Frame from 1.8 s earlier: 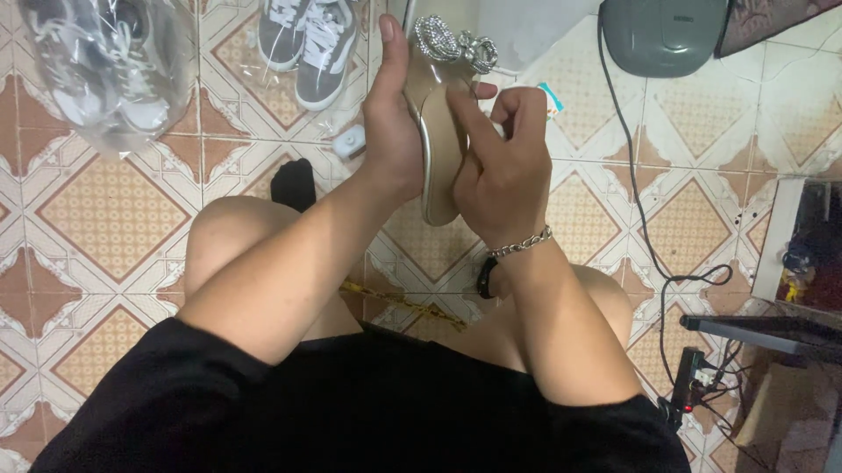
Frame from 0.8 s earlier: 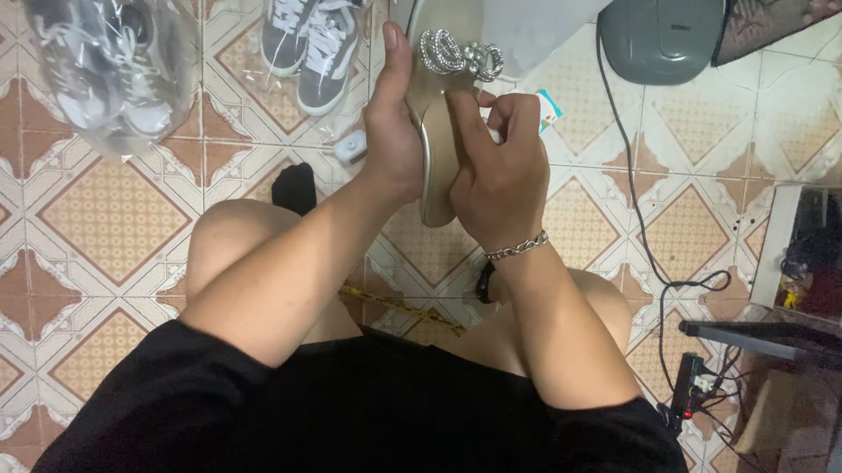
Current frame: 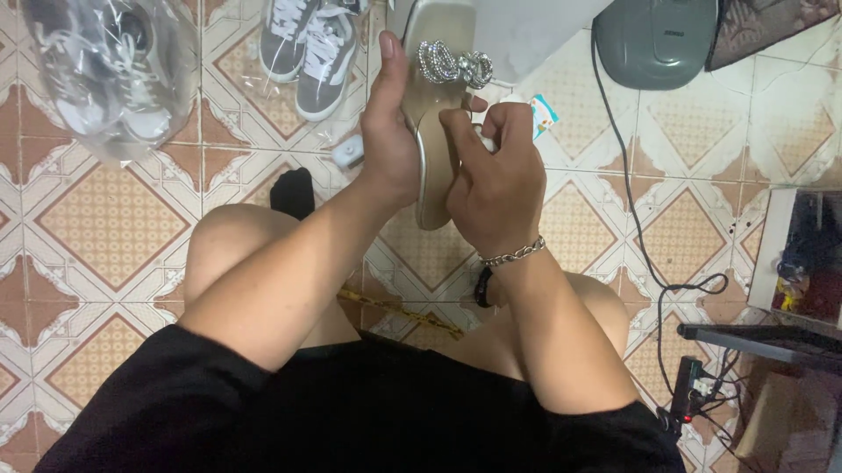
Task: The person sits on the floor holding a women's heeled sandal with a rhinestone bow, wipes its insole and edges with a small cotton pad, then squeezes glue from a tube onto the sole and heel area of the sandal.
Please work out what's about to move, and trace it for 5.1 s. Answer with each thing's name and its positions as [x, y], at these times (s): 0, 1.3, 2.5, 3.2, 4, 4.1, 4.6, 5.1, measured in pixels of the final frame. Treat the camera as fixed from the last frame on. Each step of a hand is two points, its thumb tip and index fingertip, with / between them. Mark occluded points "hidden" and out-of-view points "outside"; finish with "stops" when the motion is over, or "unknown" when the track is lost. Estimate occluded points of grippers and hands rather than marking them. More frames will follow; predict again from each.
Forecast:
left hand: [379, 35]/[459, 57] [350, 39]/[449, 59] [386, 53]/[452, 56] [384, 51]/[446, 58] [386, 52]/[454, 51] [378, 47]/[454, 56] [351, 37]/[456, 47] [365, 37]/[461, 53]
right hand: [471, 150]/[448, 108] [502, 143]/[484, 120] [452, 114]/[460, 106] [464, 112]/[463, 105] [447, 126]/[453, 119] [456, 132]/[467, 132] [485, 162]/[485, 159] [454, 154]/[451, 137]

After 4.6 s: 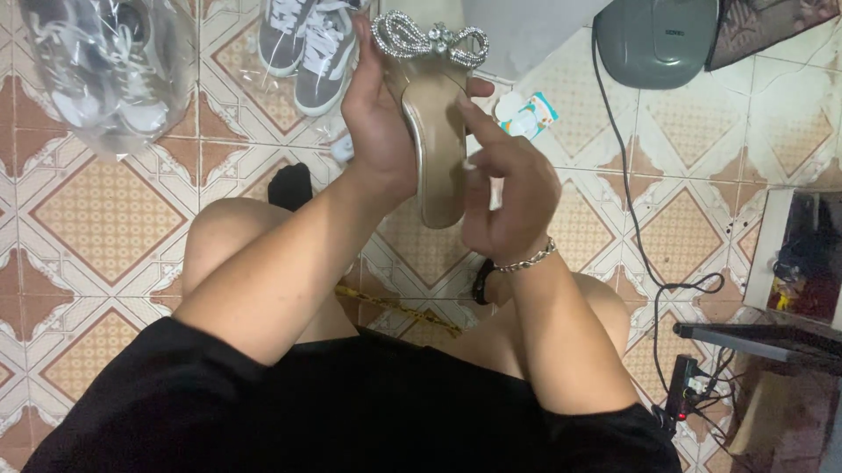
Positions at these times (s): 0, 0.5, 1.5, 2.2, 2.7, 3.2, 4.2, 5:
beige heeled sandal with rhinestone bow: [433, 97] [441, 100] [455, 58] [465, 77] [475, 98] [464, 97] [443, 92] [433, 93]
left hand: [351, 29]/[458, 41] [365, 29]/[462, 47] [405, 72]/outside [462, 65]/[420, 4] [468, 81]/[437, 29] [472, 80]/[441, 20] [462, 84]/[444, 30] [460, 76]/[439, 37]
right hand: [486, 157]/[486, 154] [455, 149]/[452, 132] [471, 115]/[457, 115] [485, 132]/[482, 135] [495, 144]/[494, 134] [482, 145]/[482, 140] [460, 141]/[486, 165] [442, 147]/[475, 174]

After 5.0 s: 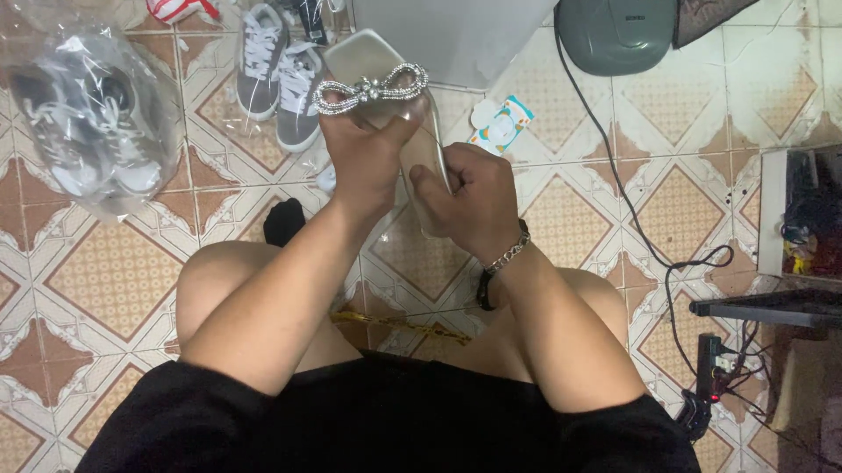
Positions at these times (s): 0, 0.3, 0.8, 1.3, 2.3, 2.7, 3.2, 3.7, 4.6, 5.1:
beige heeled sandal with rhinestone bow: [400, 124] [399, 119] [399, 122] [409, 112] [396, 99] [377, 95] [368, 93] [364, 92] [355, 96] [390, 88]
left hand: [423, 104]/[397, 72] [423, 95]/[397, 66] [420, 101]/[371, 54] [429, 107]/[388, 72] [417, 87]/[403, 68] [403, 82]/[389, 66] [391, 75]/[383, 70] [386, 73]/[383, 72] [377, 72]/[384, 81] [422, 102]/[396, 73]
right hand: [417, 172]/[455, 192] [428, 155]/[450, 185] [433, 147]/[442, 180] [442, 135]/[438, 163] [436, 137]/[425, 160] [421, 138]/[403, 140] [415, 140]/[405, 140] [415, 136]/[409, 147] [399, 152]/[391, 134] [419, 142]/[409, 120]

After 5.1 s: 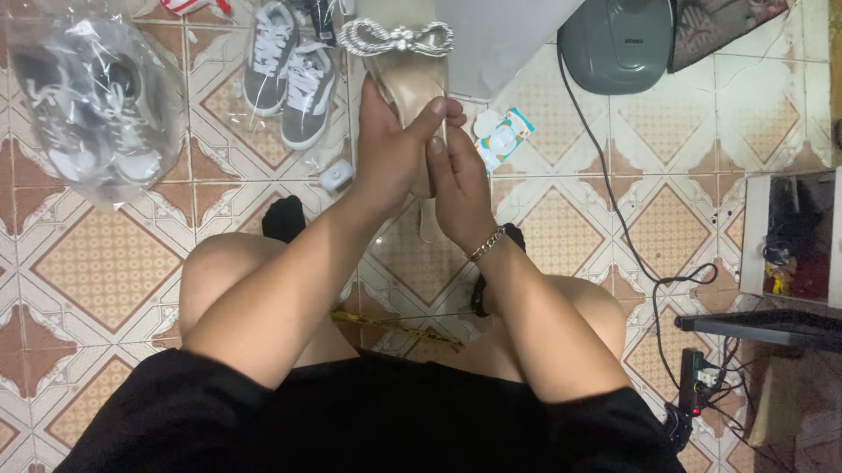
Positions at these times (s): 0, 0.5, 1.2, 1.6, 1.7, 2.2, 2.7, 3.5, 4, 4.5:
beige heeled sandal with rhinestone bow: [410, 85] [425, 85] [414, 92] [413, 97] [415, 99] [425, 96] [403, 104] [428, 128] stops
left hand: [442, 101]/[417, 71] [425, 93]/[434, 72] [417, 93]/[426, 79] [421, 84]/[426, 83] [423, 88]/[428, 84] [413, 92]/[433, 82] [322, 68]/[426, 78] [378, 86]/[445, 91] [385, 80]/[449, 94] [401, 75]/[462, 95]
right hand: [435, 140]/[425, 118] [449, 136]/[428, 130] [440, 146]/[420, 154] [432, 154]/[426, 170] [432, 155]/[426, 170] [448, 150]/[428, 154] [472, 140]/[464, 114] [442, 127]/[448, 118] [438, 138]/[441, 131] [449, 130]/[454, 123]

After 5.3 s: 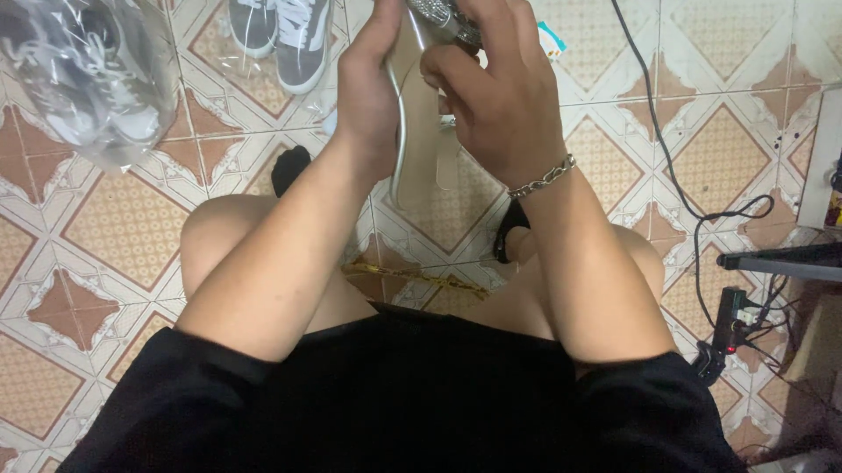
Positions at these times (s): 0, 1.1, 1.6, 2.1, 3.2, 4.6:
beige heeled sandal with rhinestone bow: [417, 72] [422, 74] [423, 67] [409, 56] [418, 71] [414, 71]
left hand: outside/[455, 16] outside/[445, 22] outside/[451, 21] outside [336, 13]/[447, 8] [334, 11]/[441, 12]
right hand: [441, 75]/[442, 68] [449, 73]/[452, 70] [474, 61]/[482, 50] [495, 92]/[479, 71] [425, 91]/[423, 71] [420, 97]/[420, 71]

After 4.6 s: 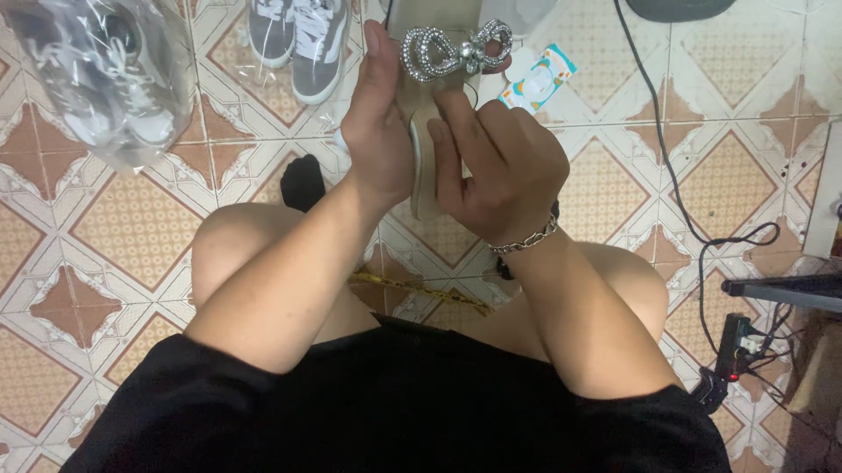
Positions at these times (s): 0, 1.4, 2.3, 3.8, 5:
left hand: [365, 33]/[467, 37] [355, 32]/[468, 26] [379, 48]/[461, 45] [380, 53]/[455, 44] [370, 24]/[454, 37]
right hand: [441, 117]/[443, 93] [447, 114]/[459, 82] [459, 106]/[444, 85] [452, 104]/[444, 80] [455, 128]/[448, 70]

